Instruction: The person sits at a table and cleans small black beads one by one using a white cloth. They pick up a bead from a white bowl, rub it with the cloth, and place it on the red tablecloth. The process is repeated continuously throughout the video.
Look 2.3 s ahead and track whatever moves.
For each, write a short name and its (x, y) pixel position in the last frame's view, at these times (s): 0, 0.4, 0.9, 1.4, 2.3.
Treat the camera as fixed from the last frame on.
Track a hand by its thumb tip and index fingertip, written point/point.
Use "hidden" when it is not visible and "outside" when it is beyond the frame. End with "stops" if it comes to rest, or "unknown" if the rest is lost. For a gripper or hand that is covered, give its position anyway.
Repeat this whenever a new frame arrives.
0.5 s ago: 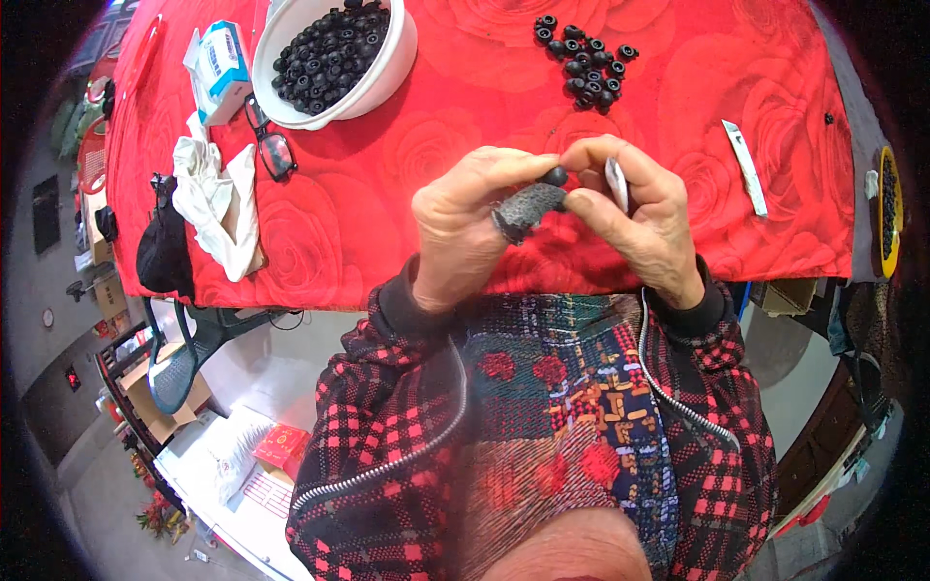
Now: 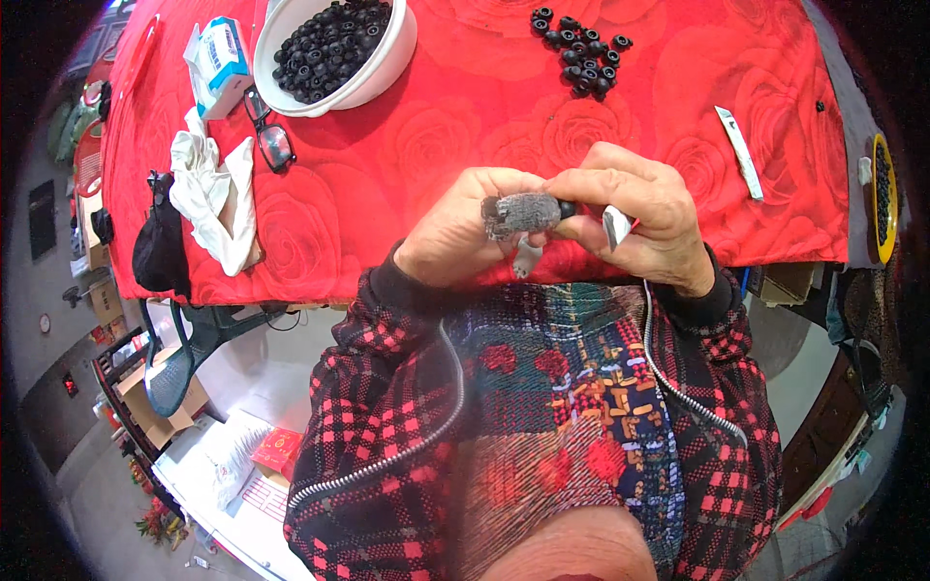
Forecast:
small black bead: (565, 209) (562, 180) (566, 186) (567, 184) (560, 176)
small knife with white handle: (616, 225) (614, 260) (589, 164) (583, 164) (575, 191)
left hand: (539, 235)/(566, 204) (535, 188)/(565, 165) (537, 190)/(562, 168) (536, 187)/(564, 167) (529, 170)/(553, 157)
right hand: (564, 227)/(554, 184) (572, 220)/(578, 180) (596, 173)/(583, 156) (588, 172)/(580, 160) (584, 211)/(575, 205)

